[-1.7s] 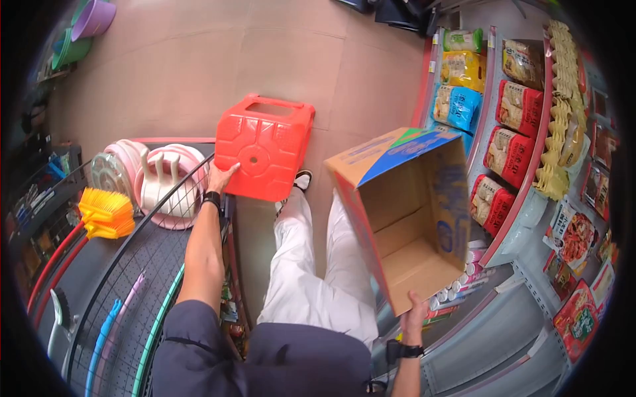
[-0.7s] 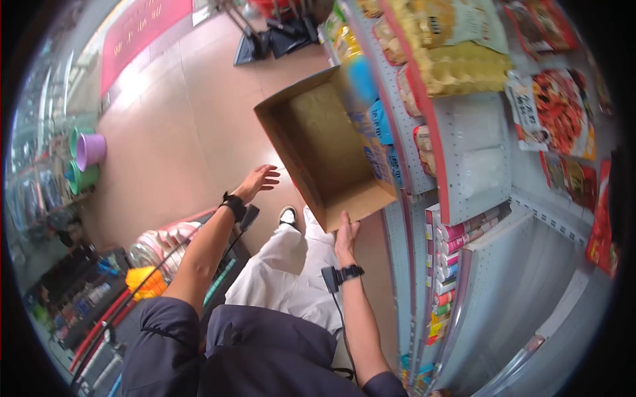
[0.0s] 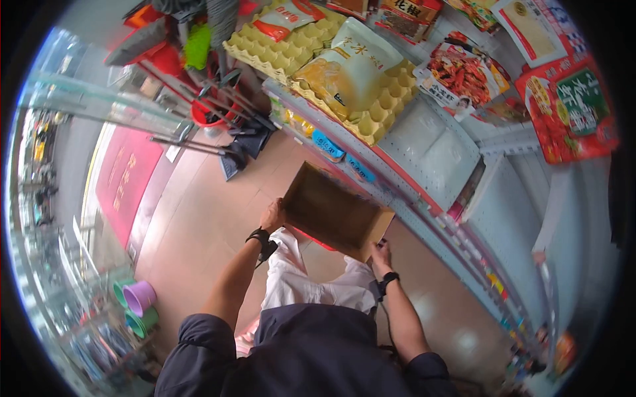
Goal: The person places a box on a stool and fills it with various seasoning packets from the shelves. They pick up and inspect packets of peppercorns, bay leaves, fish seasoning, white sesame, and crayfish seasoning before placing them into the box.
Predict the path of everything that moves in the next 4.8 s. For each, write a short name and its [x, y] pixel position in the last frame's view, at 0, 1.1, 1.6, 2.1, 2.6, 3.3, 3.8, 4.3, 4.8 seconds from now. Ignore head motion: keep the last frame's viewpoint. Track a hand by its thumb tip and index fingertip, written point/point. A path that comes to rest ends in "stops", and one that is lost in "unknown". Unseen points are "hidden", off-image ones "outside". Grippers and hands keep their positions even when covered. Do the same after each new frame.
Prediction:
open cardboard box: [336, 211] [335, 211] [335, 211] [335, 211] [335, 211] [341, 212] [357, 228] [358, 231] [366, 232]
left hand: [285, 210]/[282, 201] [207, 195]/[209, 199] [231, 80]/[239, 80] [228, 31]/[240, 33] [277, 182]/[282, 180] [305, 180]/[305, 180] [315, 211]/[318, 199] [315, 211]/[318, 196] [269, 189]/[275, 190]
right hand: [371, 243]/[378, 243] [320, 283]/[318, 281] [296, 226]/[295, 225] [313, 225]/[312, 226] [315, 234]/[315, 234] [362, 287]/[363, 284] [379, 287]/[387, 283] [376, 269]/[391, 273] [359, 256]/[357, 251]

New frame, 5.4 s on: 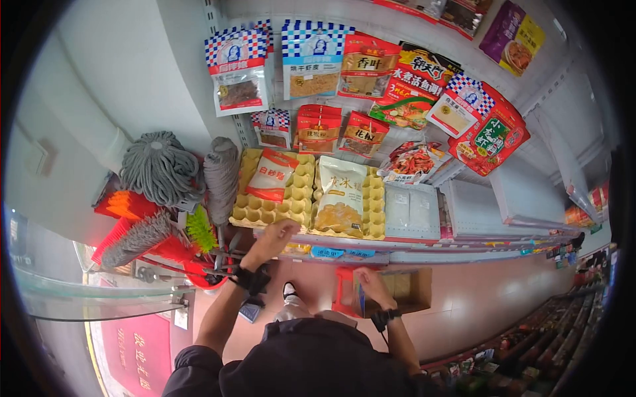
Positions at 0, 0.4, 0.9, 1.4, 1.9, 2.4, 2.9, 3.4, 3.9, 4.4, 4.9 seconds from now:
red chili powder packet: [318, 131] [318, 131] [318, 131] [318, 131] [318, 131] [318, 131] [318, 131] [318, 131] [319, 143] [312, 155] [342, 236]
left hand: [292, 233]/[297, 230] [282, 222]/[286, 219] [326, 160]/[328, 159] [292, 142]/[296, 142] [282, 167]/[286, 167] [307, 140]/[309, 141] [313, 136]/[316, 142] [298, 146]/[295, 136] [306, 149]/[299, 140] [299, 160]/[300, 153] [331, 240]/[334, 234]
right hand: [359, 277]/[356, 273] [347, 254]/[343, 251] [358, 223]/[353, 221] [345, 206]/[341, 205] [343, 195]/[338, 191] [344, 206]/[339, 204] unknown

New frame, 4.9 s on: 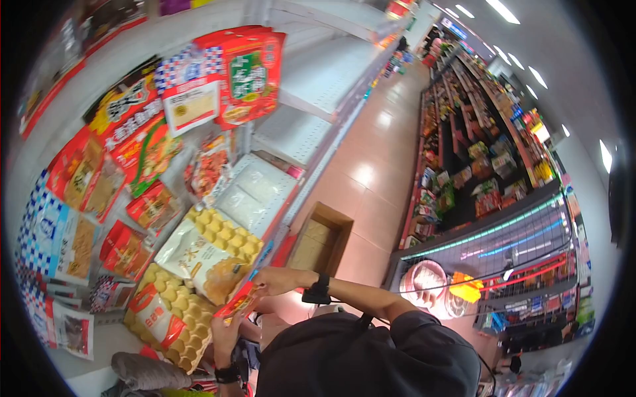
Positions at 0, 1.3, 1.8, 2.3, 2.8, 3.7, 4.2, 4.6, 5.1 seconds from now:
red chili powder packet: [240, 301] [340, 242] [324, 247] [317, 254] hidden hidden hidden hidden hidden
left hand: [239, 312]/[234, 304] [321, 244]/[318, 241] [284, 254]/[284, 249] [250, 257]/[253, 254] [223, 286]/[225, 277] [159, 326]/[162, 317] [137, 306]/[141, 298] [120, 275]/[125, 265] [108, 247]/[115, 239]
right hand: [255, 297]/[257, 292] [349, 234]/[349, 236] [329, 243]/[334, 240] [324, 248]/[327, 246] [315, 256]/[312, 257] outside outside outside outside

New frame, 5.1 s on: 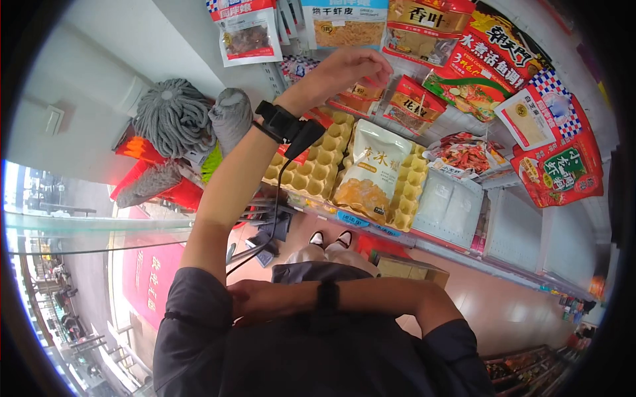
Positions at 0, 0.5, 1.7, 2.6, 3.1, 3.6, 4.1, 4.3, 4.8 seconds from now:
red chili powder packet: [360, 95] [360, 95] [360, 95] [360, 95] [357, 87] [360, 96] [358, 99] [351, 104] [339, 150]
left hand: [382, 66]/[391, 74] [372, 72]/[380, 77] [313, 160]/[318, 159] [345, 126]/[351, 117] [341, 102]/[334, 81] [341, 110]/[338, 99] [337, 103]/[329, 104] [335, 103]/[339, 98] [319, 152]/[326, 145]
right hand: [231, 317]/[210, 313] [266, 324]/[242, 327] [403, 187]/[402, 184] [411, 140]/[405, 137] [375, 108]/[383, 97] [366, 100]/[372, 99] [370, 109]/[378, 109] [365, 116]/[367, 112] [355, 162]/[357, 151]

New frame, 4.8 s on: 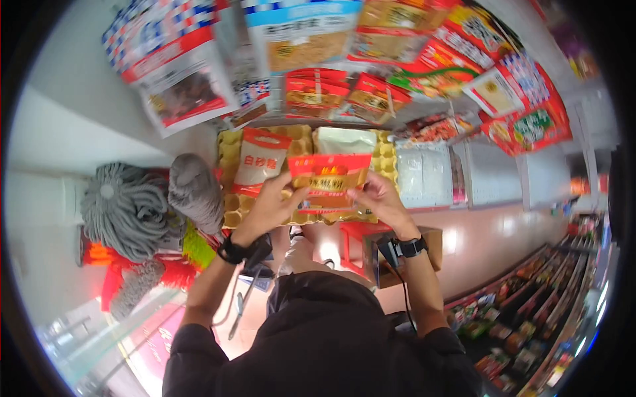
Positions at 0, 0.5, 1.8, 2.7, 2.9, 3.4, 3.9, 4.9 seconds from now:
red chili powder packet: [328, 183] [409, 274] [397, 265] [417, 257] [425, 257] [422, 261] stops
left hand: [310, 194]/[312, 183] [403, 269]/[404, 263] [399, 264]/[395, 256] [416, 261]/[411, 255] [415, 262]/[413, 258] [376, 298]/[376, 294] [313, 235]/[313, 233] [318, 121]/[327, 121]
right hand: [351, 191]/[348, 179] [421, 283]/[415, 281] [412, 261]/[414, 259] [433, 264]/[433, 260] [437, 272]/[437, 267] [435, 293]/[433, 289] [396, 274]/[394, 270] [283, 388]/[276, 387]

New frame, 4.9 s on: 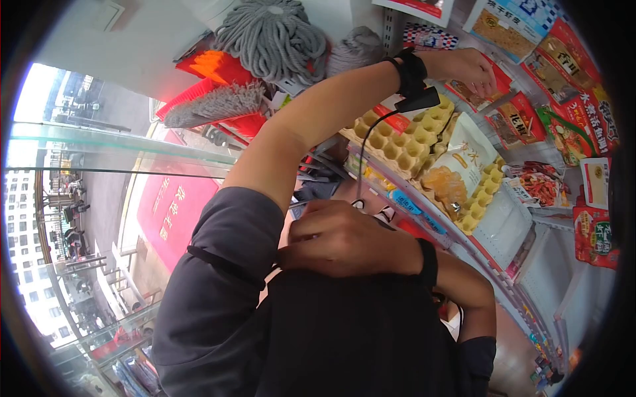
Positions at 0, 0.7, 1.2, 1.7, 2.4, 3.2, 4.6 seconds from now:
left hand: [491, 82]/[492, 91] [506, 96]/[505, 102] [506, 73]/[508, 82] [518, 74]/[521, 83] [495, 69]/[499, 75] [445, 82]/[451, 82] [518, 122]/[517, 126]
right hand: [294, 269]/[289, 261] [418, 200]/[407, 187] [318, 253]/[298, 251] [283, 245]/[264, 240] [477, 161]/[467, 149] [459, 141]/[450, 136] [293, 256]/[286, 263]

